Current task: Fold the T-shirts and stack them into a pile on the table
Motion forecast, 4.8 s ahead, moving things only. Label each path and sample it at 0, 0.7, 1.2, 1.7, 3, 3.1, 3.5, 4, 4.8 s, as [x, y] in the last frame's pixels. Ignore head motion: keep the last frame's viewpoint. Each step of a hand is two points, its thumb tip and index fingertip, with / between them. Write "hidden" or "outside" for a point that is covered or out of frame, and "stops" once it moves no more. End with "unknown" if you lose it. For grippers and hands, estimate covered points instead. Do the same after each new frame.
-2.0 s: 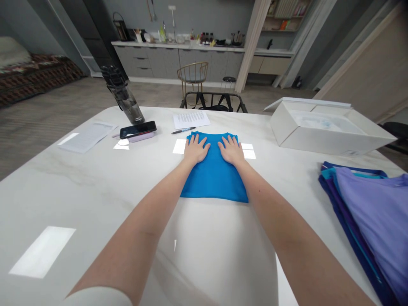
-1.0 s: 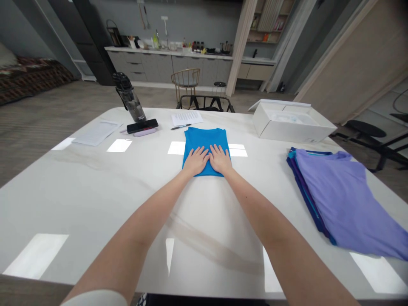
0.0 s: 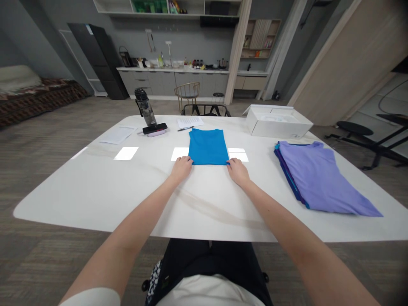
bright blue T-shirt: [208, 146] [210, 164] [212, 171] [213, 175] [213, 177] [214, 175] [245, 183] [366, 186] [323, 170]
left hand: [191, 164]/[193, 163] [186, 189]/[191, 189] [188, 200]/[194, 199] [190, 207]/[196, 206] [198, 149]/[198, 148] [200, 148]/[202, 147] [235, 150]/[240, 149] [326, 139]/[322, 139] [293, 140]/[286, 138]
right hand: [227, 165]/[225, 162] [236, 188]/[234, 190] [241, 200]/[238, 202] [241, 206]/[239, 209] [224, 154]/[226, 152] [228, 152]/[229, 151] [278, 171]/[275, 168] outside [333, 139]/[338, 134]

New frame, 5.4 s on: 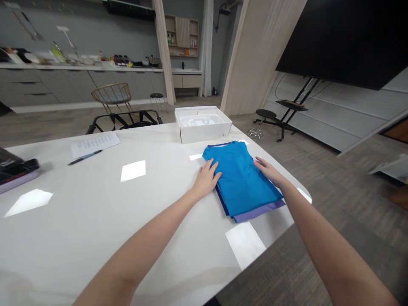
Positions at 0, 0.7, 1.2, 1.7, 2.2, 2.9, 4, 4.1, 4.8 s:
bright blue T-shirt: [239, 177] [165, 195] outside outside outside [139, 210] [154, 209] [153, 207] [145, 212]
pile of folded purple and navy T-shirts: [250, 212] [170, 244] outside outside outside stops
left hand: [220, 173]/[219, 163] [152, 198]/[150, 184] outside outside outside [196, 227]/[202, 230] [147, 174]/[143, 164] [148, 171]/[146, 162] [146, 168]/[145, 166]
right hand: [252, 161]/[253, 157] [175, 188]/[181, 171] outside/[9, 224] outside [27, 231]/[38, 231] [160, 181]/[164, 182] [135, 197]/[134, 195] [136, 195]/[135, 191] [140, 221]/[150, 209]

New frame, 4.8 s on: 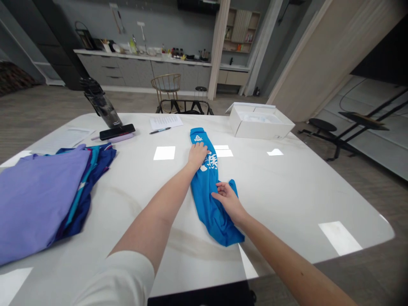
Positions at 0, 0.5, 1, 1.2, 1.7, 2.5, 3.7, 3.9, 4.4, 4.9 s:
bright blue T-shirt: [210, 187] [203, 198] [202, 194] [204, 195] [203, 195] [198, 191] [192, 185] [191, 185] [189, 181] [197, 173]
left hand: [209, 150]/[206, 149] [204, 170]/[205, 169] [191, 165]/[200, 160] [199, 167]/[204, 166] [195, 152]/[195, 154] [174, 157]/[177, 158] [135, 147]/[132, 143] [142, 148]/[144, 142] [154, 157]/[154, 142] [158, 155]/[157, 150]
right hand: [213, 193]/[216, 185] [198, 219]/[197, 214] [214, 164]/[214, 165] [210, 164]/[212, 165] [211, 163]/[212, 164] [192, 171]/[190, 166] [188, 167]/[185, 159] [186, 160]/[184, 157] [170, 156]/[173, 155] [225, 149]/[225, 150]

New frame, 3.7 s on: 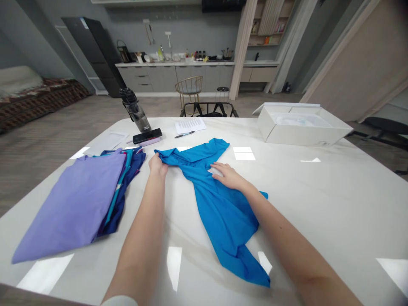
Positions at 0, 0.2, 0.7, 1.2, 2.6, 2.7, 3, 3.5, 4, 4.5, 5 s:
bright blue T-shirt: [217, 196] [216, 195] [213, 190] [222, 182] [230, 179] [230, 179] [229, 179] [229, 179] [228, 179] [230, 177] [228, 180]
left hand: [162, 152]/[160, 148] [169, 153]/[171, 147] [179, 162]/[179, 147] [182, 161]/[182, 155] [199, 158]/[200, 154] [201, 156]/[204, 151] [198, 145]/[195, 140] [213, 151]/[207, 145] [212, 147]/[207, 141] [234, 182]/[234, 178] [228, 198]/[234, 185]
right hand: [213, 176]/[210, 166] [211, 167]/[209, 164] [195, 162]/[197, 161] [256, 157]/[256, 159] [247, 153]/[248, 148] [240, 152]/[241, 148] [236, 152]/[239, 145] [236, 149]/[239, 142] [237, 146]/[239, 141] [236, 174]/[236, 171] [248, 195]/[250, 194]

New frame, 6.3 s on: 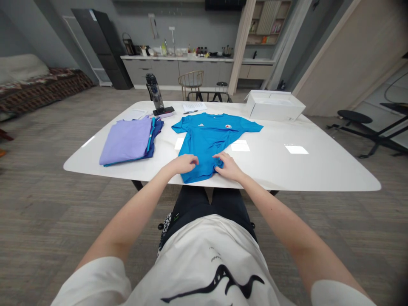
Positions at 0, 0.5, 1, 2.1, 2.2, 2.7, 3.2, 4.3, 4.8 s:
bright blue T-shirt: [207, 142] [209, 144] [210, 145] [211, 148] [211, 148] [210, 150] [213, 152] [216, 163] [216, 163]
left hand: [192, 165]/[197, 166] [200, 171]/[200, 162] [206, 172]/[209, 164] [242, 180]/[242, 179] [247, 181]/[246, 177] [252, 183]/[250, 185] [234, 170]/[234, 162] [213, 137]/[212, 132] [213, 127]/[211, 124]
right hand: [216, 167]/[213, 159] [233, 171]/[228, 167] [234, 170]/[229, 169] [257, 180]/[257, 177] [257, 180]/[257, 176] [268, 186]/[271, 188] [252, 171]/[256, 174] [219, 134]/[220, 131] [227, 125]/[229, 124]

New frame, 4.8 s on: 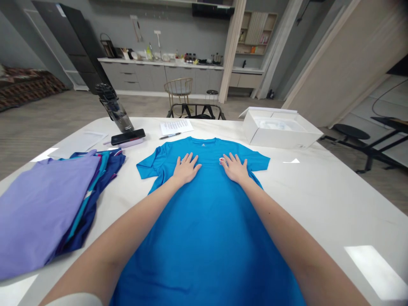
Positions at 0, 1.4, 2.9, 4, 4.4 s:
bright blue T-shirt: [209, 204] [209, 204] [203, 192] [205, 208] [205, 208]
left hand: [201, 165]/[198, 157] [190, 146]/[186, 140] [175, 136]/[174, 138] [201, 183]/[197, 170] [199, 212]/[196, 193]
right hand: [221, 161]/[223, 156] [220, 146]/[225, 141] [220, 137]/[219, 138] [218, 180]/[222, 168] [228, 209]/[230, 191]

